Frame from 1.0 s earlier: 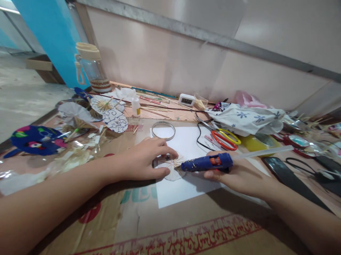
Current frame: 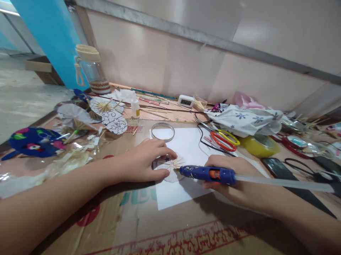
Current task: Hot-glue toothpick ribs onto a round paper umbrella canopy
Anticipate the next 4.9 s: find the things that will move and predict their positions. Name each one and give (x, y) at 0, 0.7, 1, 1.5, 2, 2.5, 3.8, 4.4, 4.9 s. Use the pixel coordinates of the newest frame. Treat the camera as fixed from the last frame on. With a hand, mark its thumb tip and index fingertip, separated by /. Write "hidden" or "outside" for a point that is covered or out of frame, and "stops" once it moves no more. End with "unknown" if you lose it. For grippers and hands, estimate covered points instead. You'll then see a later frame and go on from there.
blue hot glue gun: (209, 174) (206, 178) (208, 174) (207, 173) (207, 168) (206, 168) (209, 172) (211, 175) (218, 130)
right hand: (202, 180)/(210, 182) (205, 180)/(206, 182) (202, 178)/(208, 179) (202, 179)/(210, 182) (200, 176)/(210, 179) (199, 176)/(210, 181) (202, 178)/(207, 185) (204, 183)/(212, 186) (218, 121)/(226, 141)

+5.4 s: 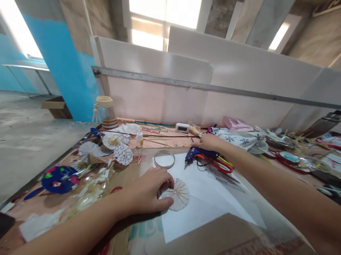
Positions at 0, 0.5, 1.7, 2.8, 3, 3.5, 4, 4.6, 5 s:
left hand: (169, 202)/(170, 190) (170, 203)/(172, 190) (168, 171)/(165, 179) (175, 192)/(179, 187) (174, 194)/(180, 188) (174, 194)/(180, 185) stops

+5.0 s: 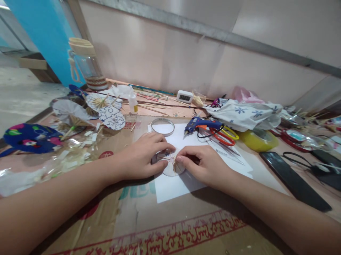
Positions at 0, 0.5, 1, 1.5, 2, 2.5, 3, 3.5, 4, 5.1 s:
black smartphone: (291, 178) (291, 178) (291, 178) (280, 169) (224, 172) (229, 186) (229, 186) (229, 186) (229, 186) (288, 184)
left hand: (168, 162)/(174, 154) (168, 162)/(174, 154) (166, 160)/(173, 151) (165, 159)/(172, 150) (165, 158)/(172, 149) (166, 158)/(173, 149) (167, 159)/(173, 149) (170, 155)/(175, 148) (169, 158)/(174, 149) (159, 156)/(168, 145)
right hand: (177, 158)/(176, 166) (177, 164)/(180, 177) (227, 157)/(219, 149) (279, 178)/(283, 166) (232, 191)/(238, 160) (261, 198)/(246, 210) (250, 169)/(234, 165) (260, 180)/(255, 153) (230, 238)/(271, 182) (286, 201)/(323, 177)

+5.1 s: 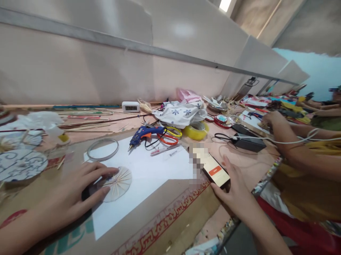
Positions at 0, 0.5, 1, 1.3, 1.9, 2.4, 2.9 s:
black smartphone: (209, 166) (219, 155) (218, 157) (204, 159) (171, 178) stops
right hand: (214, 178)/(225, 154) (219, 169)/(226, 147) (221, 167)/(229, 146) (201, 165)/(199, 149) (131, 141)/(128, 145) (130, 155)/(124, 160) (128, 170)/(125, 173)

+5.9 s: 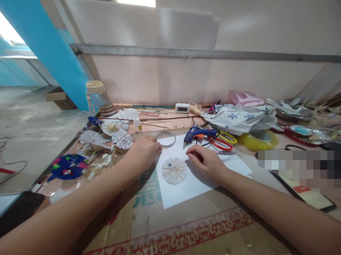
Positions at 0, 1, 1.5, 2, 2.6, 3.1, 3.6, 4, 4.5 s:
blue hot glue gun: (199, 132) (199, 132) (199, 132) (195, 131) (219, 150) (200, 169) (202, 177) (201, 179) (199, 180)
left hand: (160, 150)/(159, 153) (157, 157)/(156, 159) (160, 156)/(160, 158) (171, 169)/(175, 163) (172, 175)/(177, 166) (171, 171)/(179, 166) stops
right hand: (189, 156)/(187, 157) (187, 178)/(180, 173) (205, 143)/(198, 138) (205, 136)/(199, 130) (210, 162)/(213, 165) (195, 182)/(212, 183) (201, 187)/(211, 187) (201, 187)/(211, 189) (201, 187)/(211, 191)

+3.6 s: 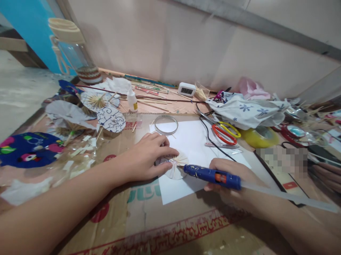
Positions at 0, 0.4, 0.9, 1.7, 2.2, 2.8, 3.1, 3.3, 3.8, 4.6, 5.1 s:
blue hot glue gun: (213, 176) (211, 178) (210, 180) (212, 178) (214, 180) (216, 182) (217, 183) (217, 184) (217, 185) (243, 158) (210, 125)
left hand: (172, 165)/(178, 157) (172, 165)/(178, 157) (172, 164)/(178, 157) (172, 164)/(178, 156) (172, 164)/(178, 157) (172, 165)/(178, 156) (172, 165)/(178, 156) (172, 165)/(178, 156) (172, 164)/(178, 156) (173, 165)/(178, 157) (172, 165)/(170, 154)
right hand: (204, 182)/(215, 183) (204, 182)/(214, 185) (204, 182)/(215, 188) (204, 184)/(217, 187) (204, 187)/(219, 191) (206, 189)/(219, 193) (207, 192)/(219, 195) (208, 191)/(219, 196) (209, 192)/(219, 197) (227, 165)/(230, 164) (205, 112)/(215, 133)

